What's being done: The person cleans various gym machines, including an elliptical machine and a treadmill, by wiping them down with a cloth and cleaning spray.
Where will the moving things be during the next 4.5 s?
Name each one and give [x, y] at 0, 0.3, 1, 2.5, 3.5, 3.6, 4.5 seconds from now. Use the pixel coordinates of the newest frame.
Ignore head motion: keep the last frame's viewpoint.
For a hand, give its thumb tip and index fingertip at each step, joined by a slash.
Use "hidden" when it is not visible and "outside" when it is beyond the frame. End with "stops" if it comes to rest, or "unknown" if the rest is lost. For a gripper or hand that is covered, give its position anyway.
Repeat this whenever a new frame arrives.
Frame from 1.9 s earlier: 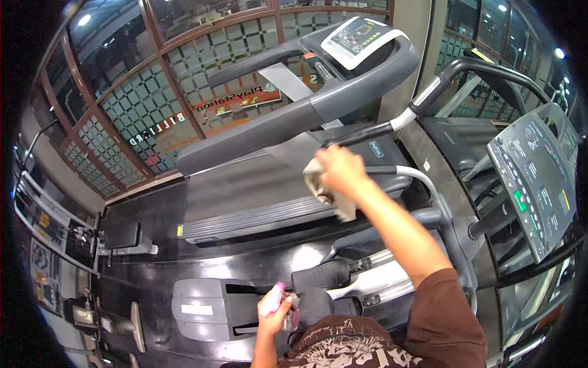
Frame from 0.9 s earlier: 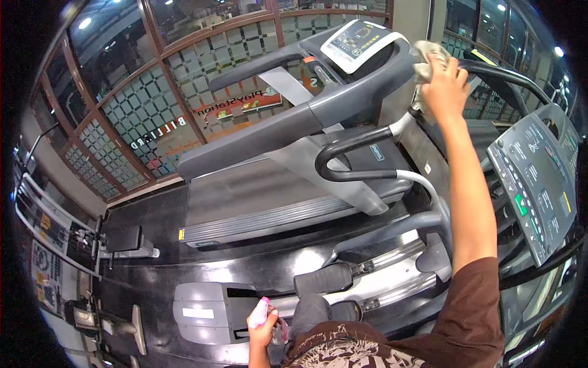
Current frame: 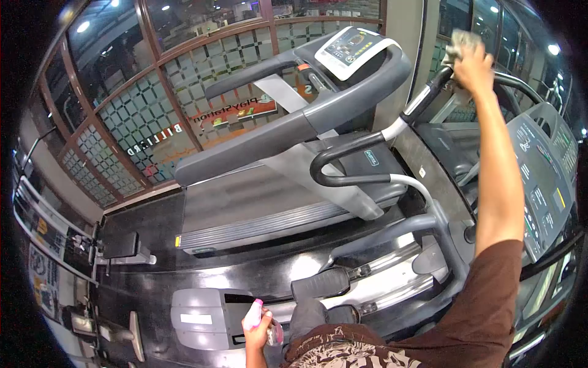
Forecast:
beige cleaning cloth: [462, 46] [452, 69] [416, 98] [337, 145] [330, 175] [330, 176] [343, 177]
spray bottle with pink nozzle: [260, 319] [270, 314] [274, 310] [272, 318] [255, 330] [254, 328] [264, 324]
left hand: [269, 314]/[266, 310] [280, 310]/[277, 304] [285, 307]/[281, 298] [283, 314]/[279, 309] [264, 322]/[259, 318] [265, 322]/[258, 315] [273, 319]/[268, 316]
right hand: [462, 59]/[463, 44] [449, 74]/[453, 57] [425, 91]/[427, 68] [341, 158]/[336, 140] [325, 187]/[325, 171] [328, 190]/[325, 171] [352, 195]/[341, 178]

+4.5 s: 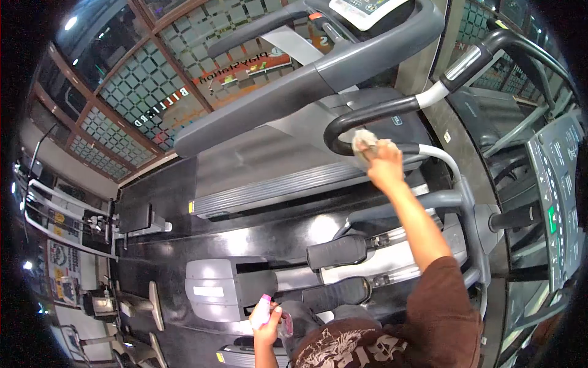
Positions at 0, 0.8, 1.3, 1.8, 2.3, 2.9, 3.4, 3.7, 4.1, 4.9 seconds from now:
beige cleaning cloth: [364, 145] [407, 144] [396, 141] [396, 141] [398, 141] [397, 141] [398, 142] [398, 140] [396, 137] [417, 138]
spray bottle with pink nozzle: [268, 315] [249, 324] [243, 310] [258, 295] [265, 289] [267, 284] [275, 287] [293, 277] [331, 270] [362, 279]
left hand: [279, 310]/[273, 307] [258, 319]/[254, 315] [250, 304]/[248, 301] [266, 289]/[265, 285] [277, 287]/[274, 283] [277, 280]/[275, 278] [285, 281]/[282, 278] [301, 269]/[297, 267] [340, 261]/[334, 260] [374, 273]/[368, 270]
right hand: [374, 168]/[362, 147] [409, 161]/[405, 143] [390, 153]/[383, 139] [392, 154]/[384, 141] [390, 154]/[385, 143] [390, 154]/[384, 142] [391, 156]/[384, 141] [392, 159]/[387, 140] [387, 157]/[385, 135] [408, 157]/[407, 140]

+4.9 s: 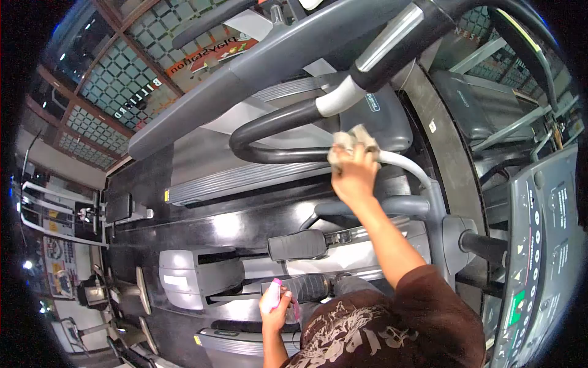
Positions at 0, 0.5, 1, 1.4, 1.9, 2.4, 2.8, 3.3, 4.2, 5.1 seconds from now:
beige cleaning cloth: [354, 144] [410, 157] [365, 154] [421, 170] [398, 162] [414, 205] [357, 263] [404, 229] [435, 195] [439, 185]
spray bottle with pink nozzle: [276, 297] [274, 303] [282, 301] [266, 311] [291, 302] [297, 298] [335, 283] [316, 293] [297, 299] [306, 297]
left hand: [289, 294]/[284, 289] [287, 300]/[281, 295] [298, 299]/[291, 294] [276, 306]/[272, 302] [306, 300]/[300, 294] [313, 297]/[309, 290] [351, 285]/[347, 278] [334, 295]/[329, 287] [309, 298]/[304, 294] [321, 296]/[315, 293]
right hand: [339, 168]/[339, 147] [405, 171]/[409, 156] [366, 180]/[358, 155] [417, 172]/[421, 161] [394, 186]/[390, 161] [412, 200]/[409, 198] [369, 248]/[354, 250] [425, 213]/[406, 209] [428, 204]/[436, 192] [436, 198]/[439, 185]

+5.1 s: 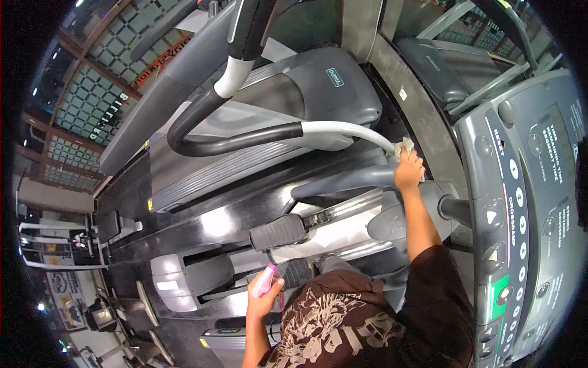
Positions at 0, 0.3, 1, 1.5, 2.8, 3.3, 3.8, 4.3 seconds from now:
beige cleaning cloth: [405, 150] [399, 170] [363, 172] [370, 169] [347, 171] [361, 173] [345, 171] [311, 181]
spray bottle with pink nozzle: [267, 283] [267, 267] [268, 272] [243, 284] [230, 276] [220, 266] [236, 254] [254, 271]
left hand: [282, 281]/[277, 279] [283, 265]/[278, 261] [283, 271]/[279, 269] [253, 279]/[249, 276] [237, 272]/[235, 273] [228, 264]/[225, 262] [242, 253]/[241, 251] [262, 270]/[259, 264]
right hand: [404, 164]/[405, 149] [388, 184]/[387, 172] [343, 178]/[343, 174] [373, 183]/[367, 169] [341, 179]/[339, 171] [347, 180]/[346, 171] [333, 181]/[333, 174] [302, 191]/[301, 184]

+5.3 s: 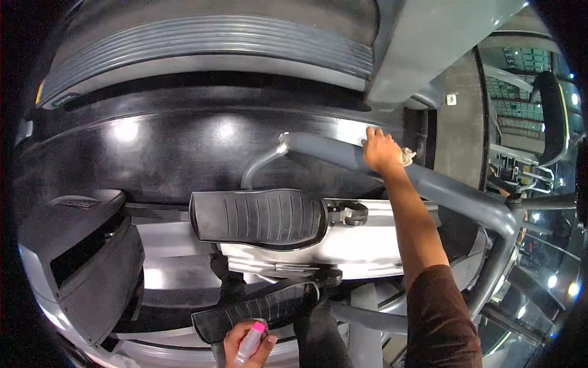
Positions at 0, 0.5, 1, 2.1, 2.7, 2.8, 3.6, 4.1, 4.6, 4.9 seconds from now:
beige cleaning cloth: [403, 155] [381, 153] [344, 136] [379, 232] [392, 314] [397, 308] [367, 311] [307, 357] outside outside
spray bottle with pink nozzle: [251, 341] [267, 346] [256, 334] [205, 358] outside outside outside outside hidden hidden
left hand: [273, 333]/[265, 325] [284, 338]/[276, 329] [273, 328]/[264, 317] [224, 354]/[213, 346] outside/[233, 367] outside/[225, 365] outside outside unknown
right hand: [365, 142]/[373, 136] [375, 166]/[377, 151] [311, 143]/[314, 136] [378, 247]/[384, 230] [391, 323]/[394, 309] [386, 323]/[389, 311] [349, 320]/[352, 316] [310, 359]/[311, 353] outside outside

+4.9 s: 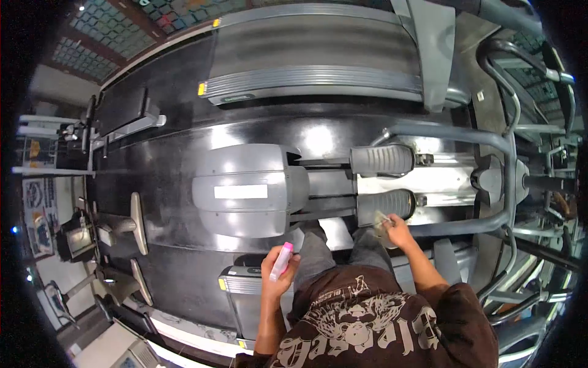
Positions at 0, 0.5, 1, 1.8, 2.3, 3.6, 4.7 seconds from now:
beige cleaning cloth: [383, 228] [353, 233] [324, 216] [169, 254] [138, 234] [100, 174] [142, 75]
spray bottle with pink nozzle: [281, 261] [271, 279] [225, 292] [130, 296] [121, 297] [69, 182] [113, 79]
left hand: [296, 257]/[290, 252] [289, 277]/[281, 270] [244, 288]/[237, 282] [135, 292]/[134, 289] [123, 291]/[122, 290] [71, 181]/[72, 179] [115, 76]/[120, 76]
right hand: [385, 221]/[388, 218] [354, 227]/[350, 209] [318, 197]/[313, 194] [155, 250]/[166, 235] [126, 233]/[137, 220] [95, 169]/[105, 164] [140, 67]/[153, 67]

